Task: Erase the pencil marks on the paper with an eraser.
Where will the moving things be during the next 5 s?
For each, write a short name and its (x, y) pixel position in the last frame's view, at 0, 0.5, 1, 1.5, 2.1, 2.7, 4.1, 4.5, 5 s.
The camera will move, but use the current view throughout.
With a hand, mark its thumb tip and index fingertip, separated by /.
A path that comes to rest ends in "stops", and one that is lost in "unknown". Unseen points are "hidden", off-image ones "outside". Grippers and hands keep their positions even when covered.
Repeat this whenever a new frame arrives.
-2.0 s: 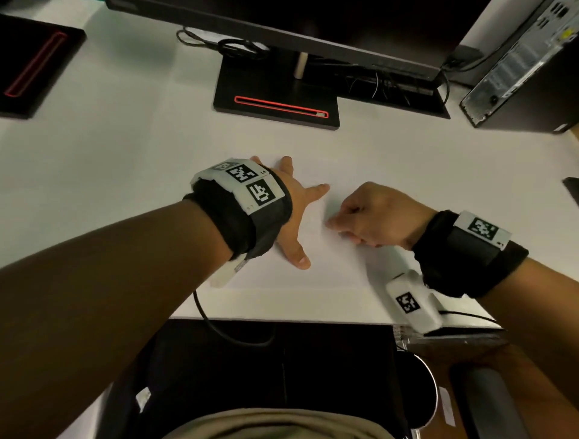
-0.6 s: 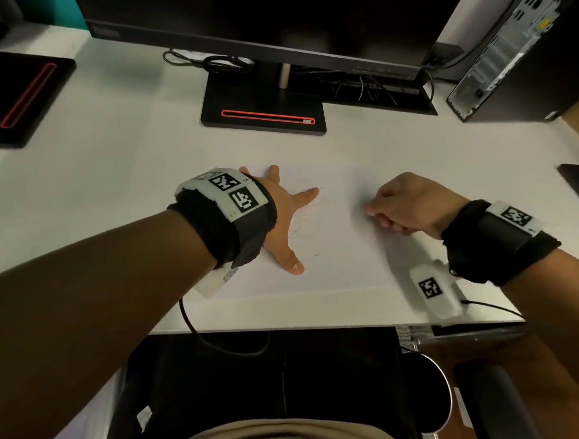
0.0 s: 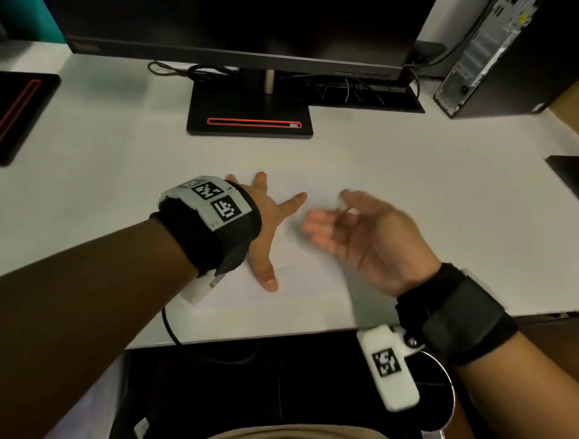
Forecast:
left hand: (274, 289)/(304, 188) (273, 291)/(303, 191) (276, 288)/(302, 190) (276, 289)/(302, 191) (276, 288)/(301, 190) (275, 287)/(300, 191) (274, 287)/(283, 185) stops
right hand: (337, 199)/(340, 206) (304, 242)/(319, 257) (311, 215)/(325, 233) (306, 223)/(325, 240) (313, 209)/(327, 225) (317, 202)/(334, 216) (308, 196)/(324, 208) (311, 197)/(329, 210) (332, 184)/(343, 199)

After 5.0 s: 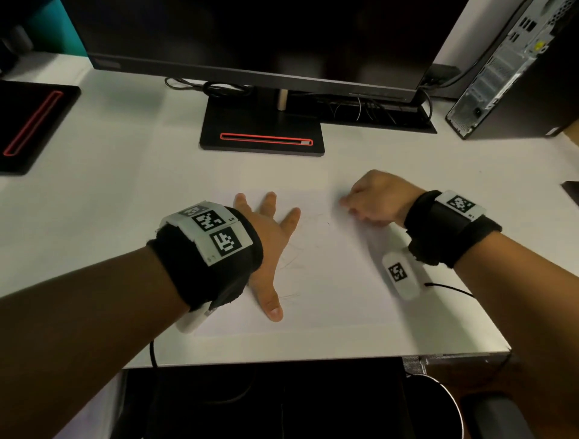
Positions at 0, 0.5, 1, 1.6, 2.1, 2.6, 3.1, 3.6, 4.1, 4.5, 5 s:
left hand: (278, 315)/(295, 206) (273, 318)/(295, 210) (296, 272)/(297, 211) (297, 273)/(302, 208) (297, 274)/(302, 208) (296, 275)/(302, 208) stops
right hand: (342, 204)/(353, 219) (391, 183)/(386, 187) (345, 206)/(346, 218) (319, 224)/(329, 237) (315, 220)/(326, 237) (319, 209)/(329, 224) (322, 206)/(330, 218) (306, 220)/(320, 237) (308, 210)/(321, 228) (299, 220)/(315, 235) (292, 221)/(311, 237)

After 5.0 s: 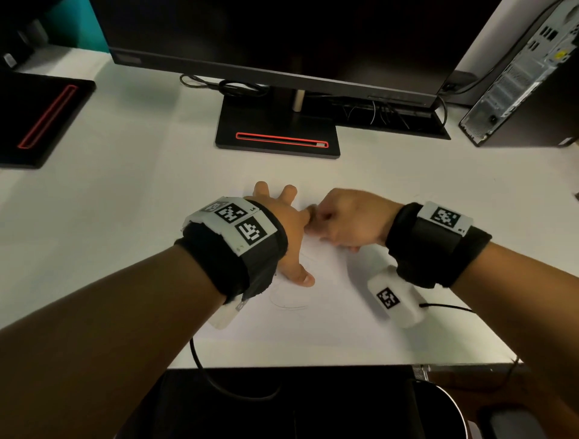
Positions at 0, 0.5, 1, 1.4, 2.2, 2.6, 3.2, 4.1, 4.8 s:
left hand: (311, 281)/(311, 212) (311, 281)/(302, 195) (312, 283)/(284, 221) (313, 280)/(287, 211) (311, 282)/(288, 209) (313, 278)/(289, 204) (313, 278)/(289, 202) (313, 279)/(289, 200) (270, 298)/(291, 202)
right hand: (309, 223)/(328, 240) (317, 213)/(333, 231) (318, 205)/(335, 221) (305, 225)/(325, 240) (305, 209)/(325, 226) (303, 236)/(326, 249) (319, 230)/(341, 244) (331, 230)/(351, 244) (330, 204)/(321, 216)

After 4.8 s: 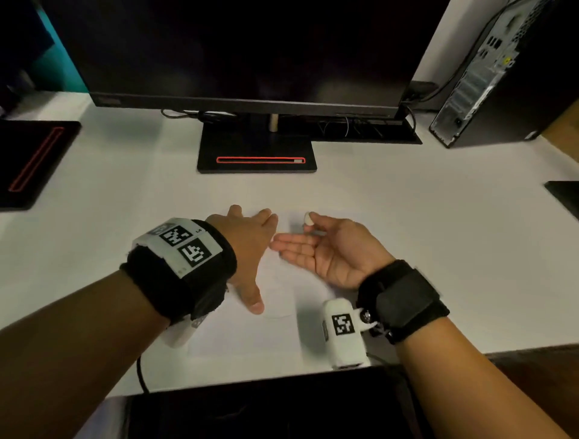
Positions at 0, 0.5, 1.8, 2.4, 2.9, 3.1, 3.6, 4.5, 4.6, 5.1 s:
small white eraser: (308, 219) (336, 226) hidden hidden hidden hidden hidden hidden hidden hidden
left hand: (257, 312)/(272, 218) (258, 314)/(267, 220) (268, 326)/(289, 235) (269, 326)/(289, 234) (271, 325)/(289, 234) (269, 326)/(289, 235) (272, 323)/(282, 224) (273, 323)/(270, 227) stops
right hand: (308, 216)/(299, 229) (336, 222)/(325, 233) (302, 261)/(319, 278) (305, 255)/(321, 271) (294, 266)/(313, 279) (288, 271)/(307, 285) (291, 245)/(309, 261) (281, 243)/(302, 259) (276, 256)/(299, 271) (289, 266)/(308, 277)

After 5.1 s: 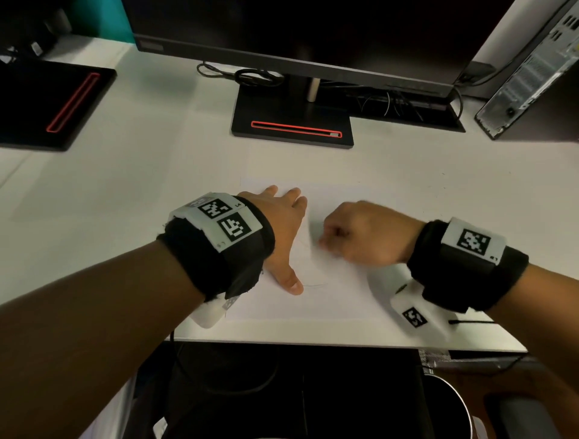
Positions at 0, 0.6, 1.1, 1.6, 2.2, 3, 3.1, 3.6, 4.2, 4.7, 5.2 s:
white paper sheet with pencil marks: (315, 249) (315, 249) (315, 249) (315, 249) (315, 249) (315, 249) (315, 249) (315, 249) (315, 249) (315, 249) (331, 233)
left hand: (297, 292)/(300, 197) (296, 293)/(301, 196) (297, 292)/(301, 198) (297, 292)/(300, 197) (296, 291)/(301, 197) (298, 292)/(304, 197) (297, 292)/(313, 199) (294, 301)/(321, 208) (297, 299)/(319, 206) (295, 298)/(319, 206) (318, 285)/(333, 217)
right hand: (319, 238)/(337, 252) (325, 255)/(344, 267) (320, 266)/(341, 277) (315, 249)/(337, 261) (304, 255)/(325, 266) (314, 242)/(335, 255) (305, 271)/(329, 284) (320, 270)/(348, 281) (323, 276)/(350, 283) (332, 267)/(360, 278) (346, 253)/(358, 260)

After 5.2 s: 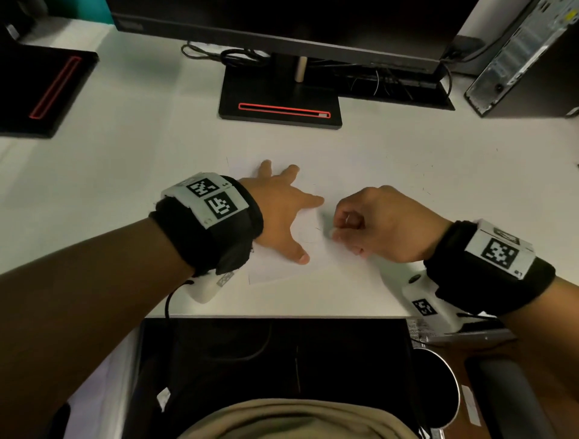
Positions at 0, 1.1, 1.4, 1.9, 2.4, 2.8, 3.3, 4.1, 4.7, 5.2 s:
white paper sheet with pencil marks: (318, 212) (314, 215) (314, 215) (314, 215) (314, 215) (314, 215) (314, 215) (314, 215) (309, 214) (304, 216)
small white eraser: (332, 234) (316, 255) (314, 255) (322, 229) (309, 248) (319, 226) (300, 250) (301, 221) (305, 215) (307, 210)
left hand: (307, 261)/(321, 197) (296, 272)/(320, 195) (296, 273)/(320, 196) (295, 274)/(320, 198) (295, 274)/(320, 199) (296, 274)/(319, 202) (296, 275)/(312, 203) (295, 272)/(300, 184) (294, 272)/(279, 174) (288, 255)/(283, 178)
right hand: (333, 230)/(345, 236) (320, 254)/(339, 257) (317, 254)/(333, 259) (326, 226)/(344, 232) (314, 245)/(331, 249) (320, 224)/(332, 228) (303, 248)/(319, 253) (307, 220)/(322, 223) (316, 197)/(330, 200) (309, 211)/(321, 213)

